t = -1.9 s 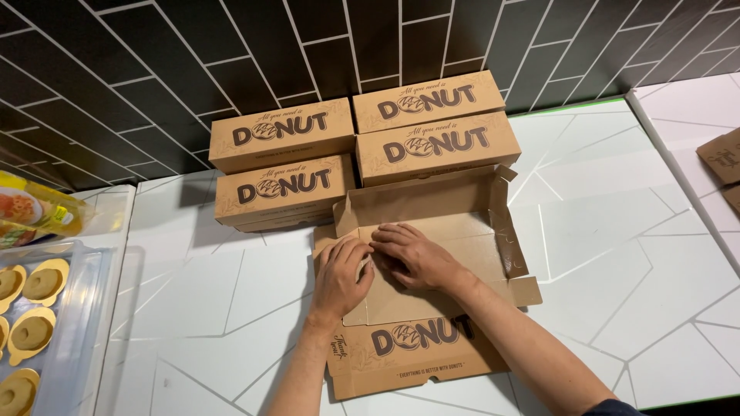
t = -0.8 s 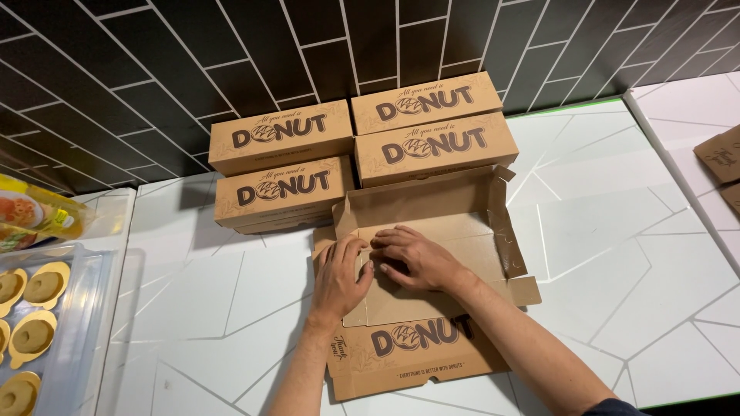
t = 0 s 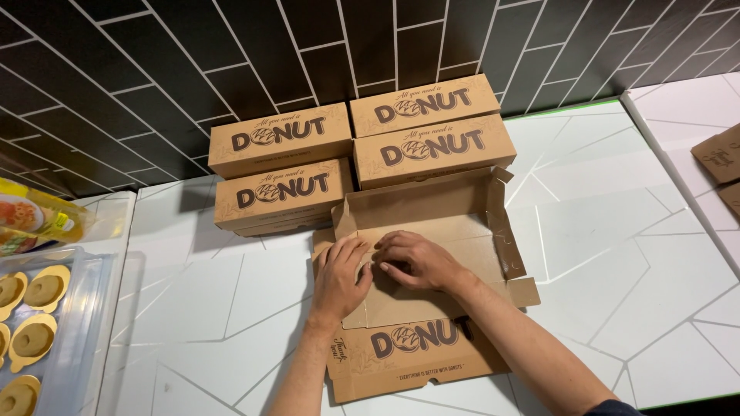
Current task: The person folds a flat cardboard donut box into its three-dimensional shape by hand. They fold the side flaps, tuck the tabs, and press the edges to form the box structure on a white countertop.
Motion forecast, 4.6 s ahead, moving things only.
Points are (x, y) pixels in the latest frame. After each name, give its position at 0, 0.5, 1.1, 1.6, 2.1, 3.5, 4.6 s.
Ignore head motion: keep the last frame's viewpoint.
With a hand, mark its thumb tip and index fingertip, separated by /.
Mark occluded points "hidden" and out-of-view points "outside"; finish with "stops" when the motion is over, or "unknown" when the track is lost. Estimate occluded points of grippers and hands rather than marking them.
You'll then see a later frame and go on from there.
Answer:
right hand: (381, 268)/(377, 260) (379, 266)/(378, 261) (381, 268)/(377, 254) (380, 266)/(379, 260) (379, 268)/(376, 263) (380, 272)/(370, 246) (381, 270)/(369, 246)

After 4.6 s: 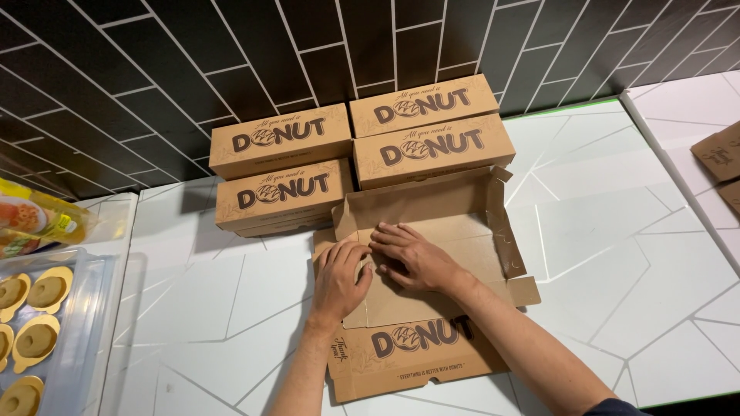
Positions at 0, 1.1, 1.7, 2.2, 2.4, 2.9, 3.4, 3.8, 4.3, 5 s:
left hand: (368, 265)/(370, 254) (364, 265)/(370, 256) (362, 265)/(371, 249) (363, 265)/(369, 253) (360, 266)/(369, 238) (361, 265)/(368, 238) (362, 265)/(370, 245) (360, 265)/(365, 262) (357, 265)/(367, 257) (363, 260)/(342, 253)
right hand: (382, 271)/(370, 246) (378, 272)/(368, 248) (379, 271)/(366, 251) (378, 271)/(370, 253) (379, 269)/(387, 271) (379, 269)/(381, 267) (378, 274)/(371, 256) (379, 271)/(365, 243) (381, 267)/(385, 266) (385, 297)/(386, 248)

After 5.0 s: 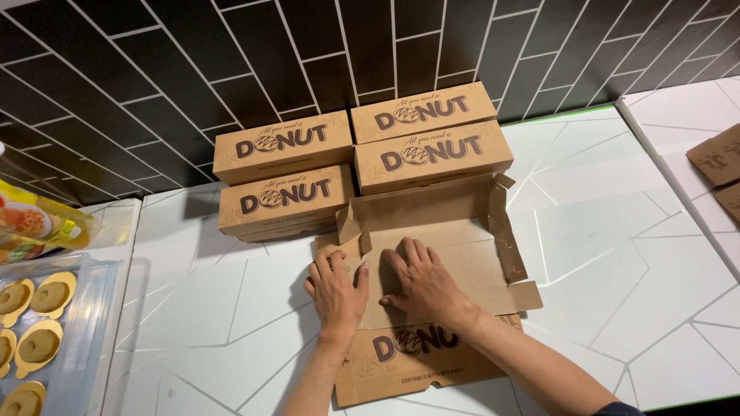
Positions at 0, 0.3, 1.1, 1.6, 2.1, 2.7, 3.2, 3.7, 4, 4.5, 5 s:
left hand: (365, 265)/(345, 259) (368, 266)/(346, 265) (352, 255)/(343, 248) (364, 281)/(376, 261) (372, 280)/(363, 259) (383, 285)/(369, 272) (383, 292)/(370, 280) (383, 291)/(367, 279) (383, 290)/(373, 254) (382, 290)/(370, 260) (385, 295)/(371, 272)
right hand: (387, 303)/(388, 254) (383, 307)/(397, 256) (372, 284)/(385, 240) (392, 263)/(381, 233) (382, 276)/(365, 247) (388, 266)/(370, 249) (389, 269)/(372, 253) (390, 273)/(376, 265) (385, 284)/(390, 290) (384, 285)/(387, 289) (384, 279)/(377, 274)

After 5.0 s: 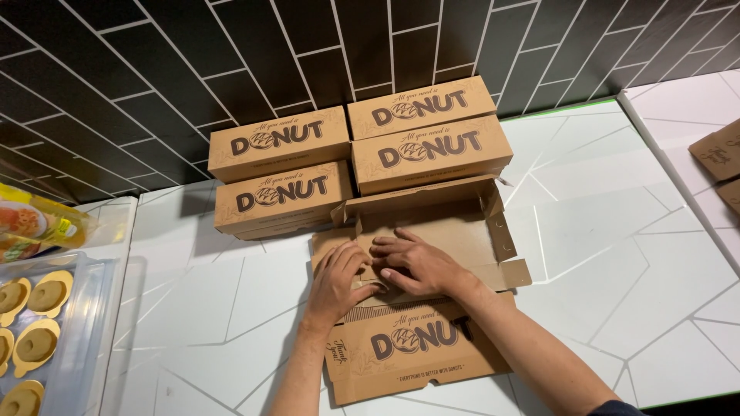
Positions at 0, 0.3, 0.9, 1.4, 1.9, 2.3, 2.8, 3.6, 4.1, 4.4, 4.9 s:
left hand: (384, 289)/(369, 266) (382, 285)/(371, 263) (382, 286)/(370, 269) (382, 288)/(374, 259) (384, 287)/(373, 255) (381, 290)/(371, 255) (385, 290)/(367, 273) (383, 281)/(371, 253) (382, 277)/(373, 246) (383, 278)/(363, 275) (381, 276)/(367, 269)
right hand: (382, 272)/(375, 268) (387, 269)/(386, 278) (390, 266)/(382, 267) (388, 269)/(388, 279) (385, 279)/(391, 286) (382, 279)/(388, 284) (383, 275)/(374, 260) (384, 279)/(390, 286) (385, 280)/(389, 288) (386, 262)/(370, 245) (387, 262)/(373, 252)

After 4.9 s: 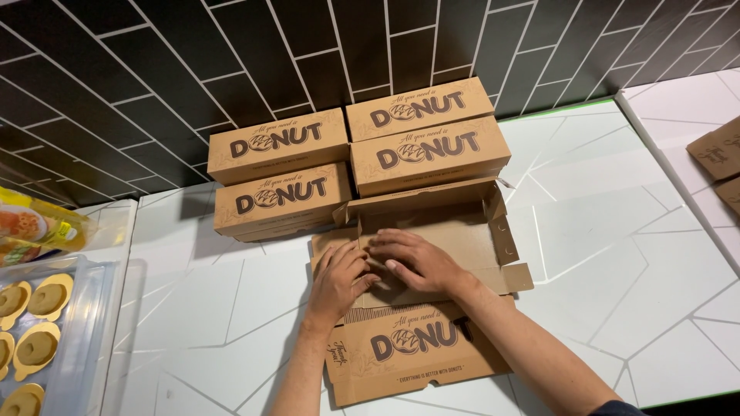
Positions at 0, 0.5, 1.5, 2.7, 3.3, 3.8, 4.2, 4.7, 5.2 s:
foldable cardboard donut box: (425, 244) (426, 244) (426, 243) (427, 241) (426, 233) (417, 227) stops
left hand: (381, 277)/(367, 270) (380, 276)/(367, 271) (378, 273)/(370, 258) (368, 252)/(348, 240) (345, 246)/(344, 246) (328, 271)/(326, 253) (355, 282)/(334, 268) (377, 283)/(369, 266) (366, 285)/(368, 270)
right hand: (388, 263)/(373, 253) (385, 265)/(375, 263) (383, 286)/(389, 289) (384, 279)/(401, 284) (393, 293)/(381, 275) (383, 277)/(407, 277) (376, 262)/(385, 234) (393, 237)/(400, 231) (393, 244)/(395, 207)

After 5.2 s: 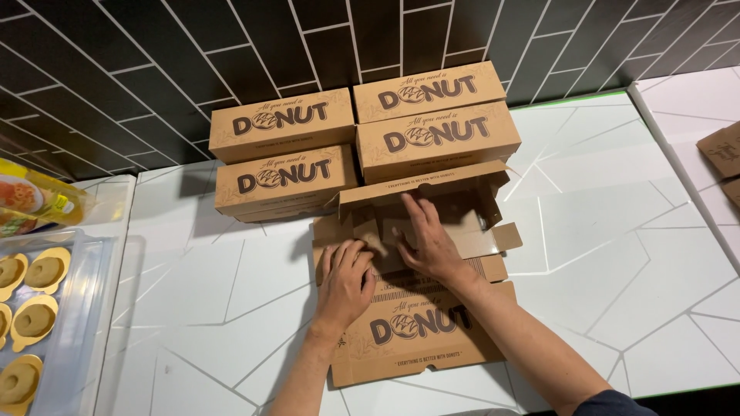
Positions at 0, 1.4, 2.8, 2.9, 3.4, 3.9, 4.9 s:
left hand: (370, 272)/(372, 257) (362, 277)/(367, 276) (367, 279)/(362, 274) (367, 280)/(363, 278) (365, 280)/(364, 275) (372, 276)/(367, 267) (373, 276)/(370, 259)
right hand: (398, 232)/(402, 194) (396, 239)/(388, 235) (388, 297)/(373, 282) (388, 294)/(377, 271) (385, 290)/(376, 280) (395, 286)/(378, 265) (388, 294)/(385, 282)

